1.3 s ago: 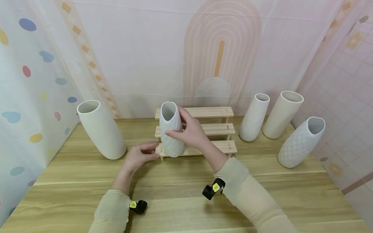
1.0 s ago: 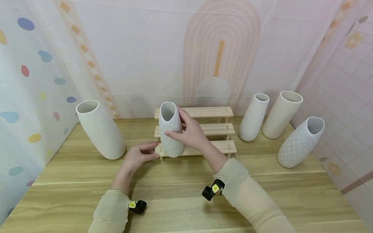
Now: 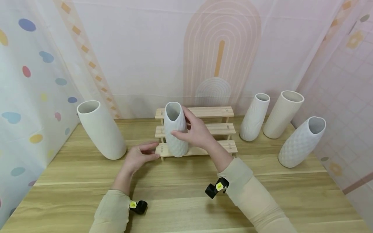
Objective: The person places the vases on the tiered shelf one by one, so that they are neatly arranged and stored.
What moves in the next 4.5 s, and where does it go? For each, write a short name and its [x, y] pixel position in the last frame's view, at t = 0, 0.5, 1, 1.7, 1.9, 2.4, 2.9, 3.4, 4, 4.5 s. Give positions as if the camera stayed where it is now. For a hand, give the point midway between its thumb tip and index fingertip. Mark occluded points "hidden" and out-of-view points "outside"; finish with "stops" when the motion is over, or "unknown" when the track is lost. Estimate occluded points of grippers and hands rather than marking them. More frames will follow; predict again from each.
white textured vase with heart-shaped mouth: [301, 143] [301, 143] [301, 143] [301, 143] [301, 143] [301, 143] [301, 143] [302, 143] [298, 143] [275, 137]
right hand: [165, 119] [173, 121] [205, 133] [253, 144] [269, 141] [314, 120] [322, 127] [302, 129] [292, 129] [271, 124]

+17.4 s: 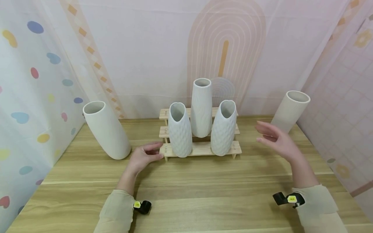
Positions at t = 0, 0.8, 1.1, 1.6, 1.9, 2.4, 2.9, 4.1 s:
cream ribbed cylindrical vase: [288, 114] [288, 114] [288, 114] [288, 114] [288, 114] [288, 115] [282, 118] [247, 86]
right hand: [248, 130] [274, 138] [288, 131] [290, 117] [284, 110] [279, 107] [273, 110] [236, 80]

